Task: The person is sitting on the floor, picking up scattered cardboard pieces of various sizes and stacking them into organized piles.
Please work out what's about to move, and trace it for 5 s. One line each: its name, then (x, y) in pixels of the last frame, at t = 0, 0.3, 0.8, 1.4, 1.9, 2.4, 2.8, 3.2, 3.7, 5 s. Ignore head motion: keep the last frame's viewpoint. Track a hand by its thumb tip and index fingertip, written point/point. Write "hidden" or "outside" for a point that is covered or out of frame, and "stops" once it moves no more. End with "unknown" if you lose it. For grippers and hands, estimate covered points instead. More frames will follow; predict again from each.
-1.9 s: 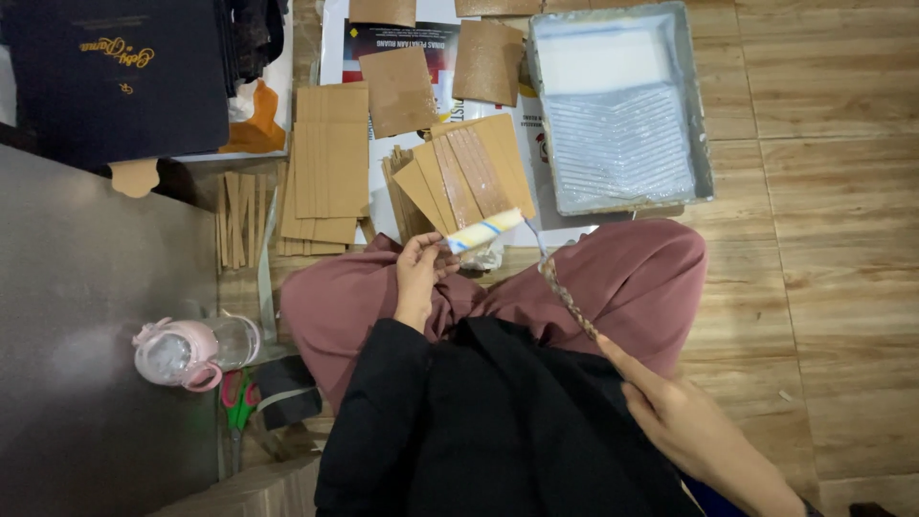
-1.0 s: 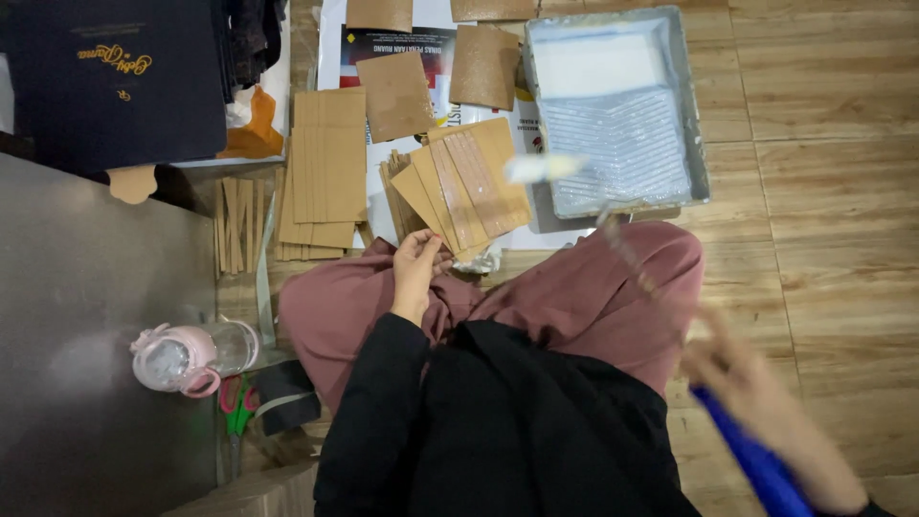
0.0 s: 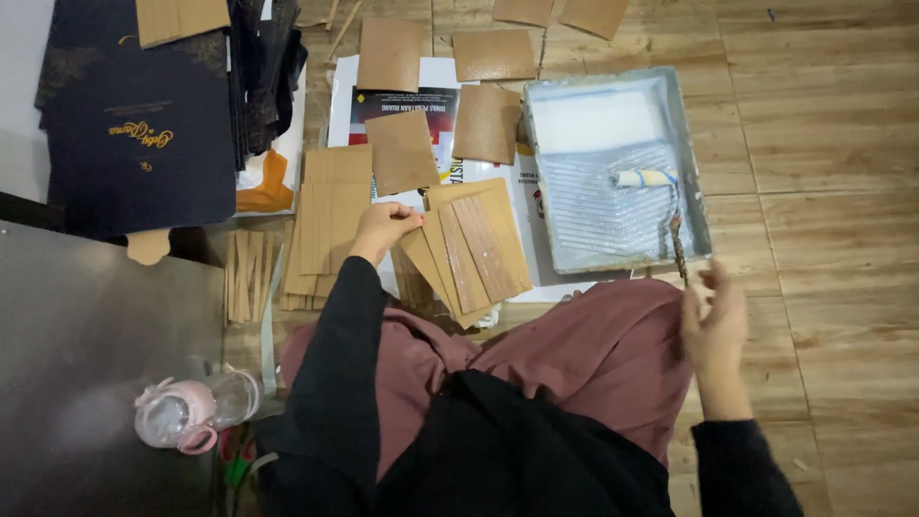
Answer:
cardboard sheet with glued strips: (475, 250) (457, 233) (444, 100) (439, 5) outside outside outside outside outside hidden
stack of cardboard sheets: (481, 241) (481, 241) (481, 241) (481, 241) (481, 241) (481, 241) (481, 241) (481, 241) (481, 241) (461, 244)
left hand: (419, 222)/(415, 221) (400, 202)/(399, 200) (372, 122)/(367, 125) (412, 53)/(404, 59) (418, 39)/(414, 40) (420, 33)/(416, 32) (424, 27)/(420, 25) (426, 21)/(421, 21) (431, 19)/(424, 18) (411, 258)/(410, 256)
right hand: (691, 292)/(714, 261) (566, 301)/(560, 275) (550, 300)/(541, 288) (540, 301)/(535, 293) (538, 304)/(536, 294) stops

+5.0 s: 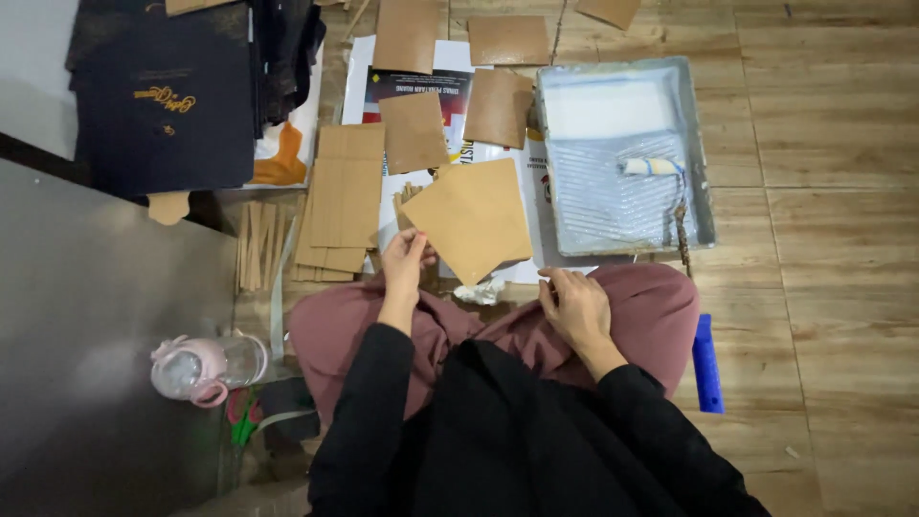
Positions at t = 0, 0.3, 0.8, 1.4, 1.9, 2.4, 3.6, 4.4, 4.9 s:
glossy brown cardboard rectangle: (405, 34) (405, 34) (405, 34) (405, 34) (405, 34) outside outside stops
glossy brown cardboard rectangle: (507, 40) (507, 40) (507, 40) (507, 40) (507, 40) (507, 40) (508, 37) outside outside
left hand: (422, 234)/(421, 231) (434, 212)/(421, 200) (426, 255)/(422, 246) (426, 258)/(434, 239) (438, 243)/(441, 222) (446, 234)/(438, 215) stops
right hand: (541, 283)/(544, 276) (543, 287)/(542, 278) (537, 286)/(539, 282) (543, 276)/(543, 265) (441, 102)/(434, 99) (428, 67)/(412, 43) (546, 57)/(543, 57) outside (513, 19)/(517, 15)

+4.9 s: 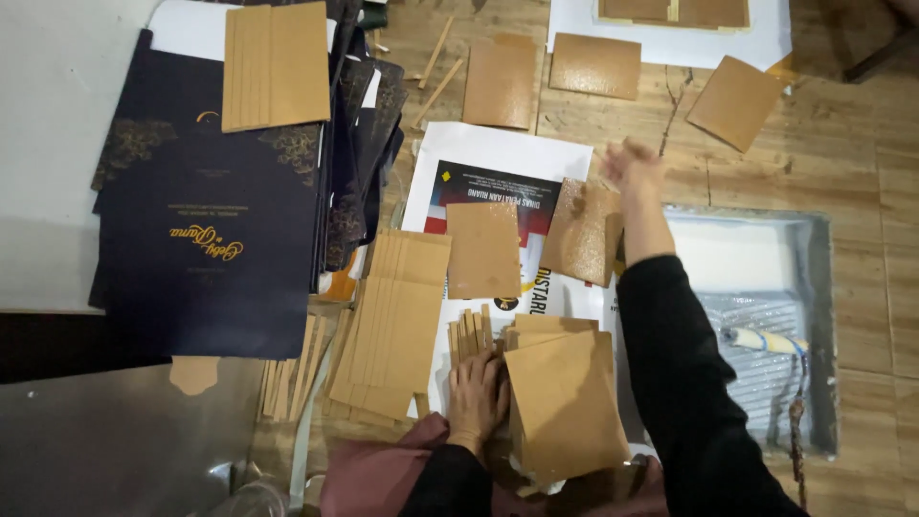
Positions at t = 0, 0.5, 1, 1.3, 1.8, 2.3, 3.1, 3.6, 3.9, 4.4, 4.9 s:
glossy brown cardboard rectangle: (582, 231) (583, 229) (584, 222) (608, 140) (586, 146) stops
glossy brown cardboard rectangle: (482, 250) (482, 250) (482, 250) (482, 250) (482, 250) (482, 250) (485, 259) (496, 265) (507, 263) (710, 128) (738, 158)
left hand: (506, 379)/(498, 357) (506, 378)/(500, 355) (506, 377)/(500, 355) (504, 377)/(499, 353) (505, 379)/(500, 356) (508, 376)/(501, 358) (504, 376)/(496, 340) stops
right hand: (624, 147)/(627, 139) (611, 189)/(606, 186) (613, 176)/(611, 176) (667, 124)/(673, 124) (607, 186)/(598, 178) (530, 230)/(530, 224) (499, 214)/(501, 208) (530, 222)/(530, 222) (545, 224)/(544, 225) (770, 144)/(777, 144) (795, 174)/(796, 178)

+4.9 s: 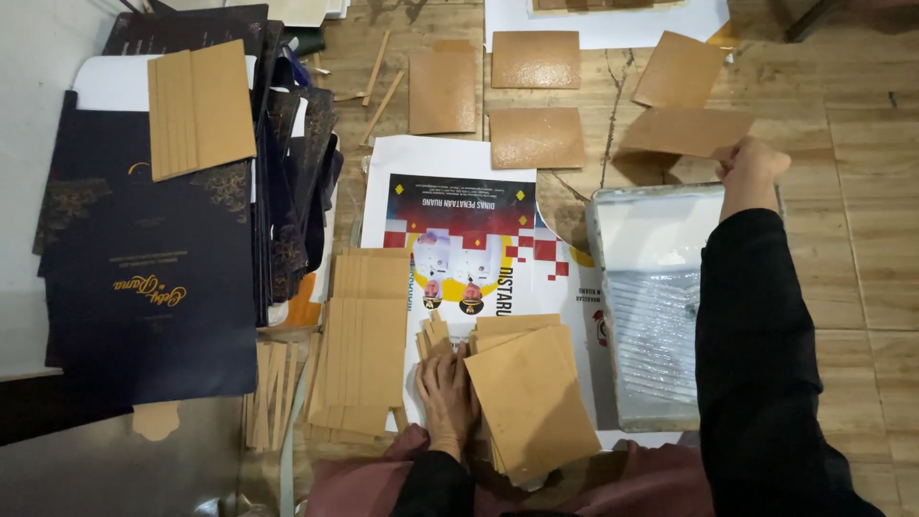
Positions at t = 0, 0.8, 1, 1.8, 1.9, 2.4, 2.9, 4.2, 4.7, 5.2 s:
glossy brown cardboard rectangle: (686, 132) (682, 102) (660, 70) (635, 95) stops
left hand: (473, 382)/(459, 344) (474, 384)/(460, 344) (474, 385)/(460, 345) (476, 377)/(464, 358) (476, 383)/(465, 363) (432, 359)/(442, 356) outside outside outside/(611, 510) (530, 488)/(497, 461)
right hand: (741, 142)/(743, 145) (730, 113)/(733, 123) (689, 105)/(684, 103) (688, 443)/(667, 421) (660, 483)/(639, 462) outside outside/(536, 512) outside/(585, 494) (626, 486)/(641, 427) (585, 421)/(592, 402)

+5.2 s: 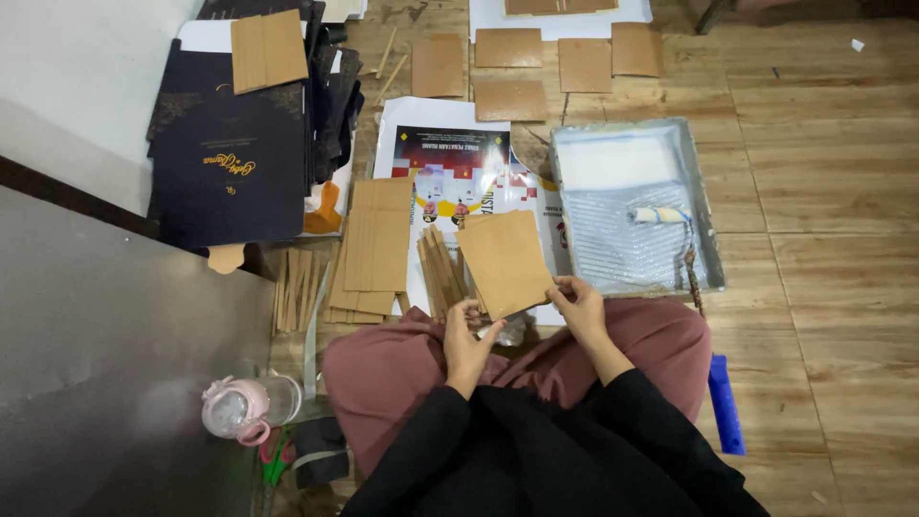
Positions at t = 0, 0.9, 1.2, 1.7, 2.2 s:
stack of cardboard sheets: (505, 264) (502, 261) (504, 260) (501, 260) (470, 241)
left hand: (503, 324)/(478, 306) (485, 303)/(451, 281) (460, 281)/(461, 289) (478, 295)/(459, 292) (458, 280)/(446, 285)
right hand: (549, 291)/(554, 280) (550, 266)/(552, 265) (547, 252)/(543, 272) (552, 249)/(525, 274) (542, 232)/(514, 252)

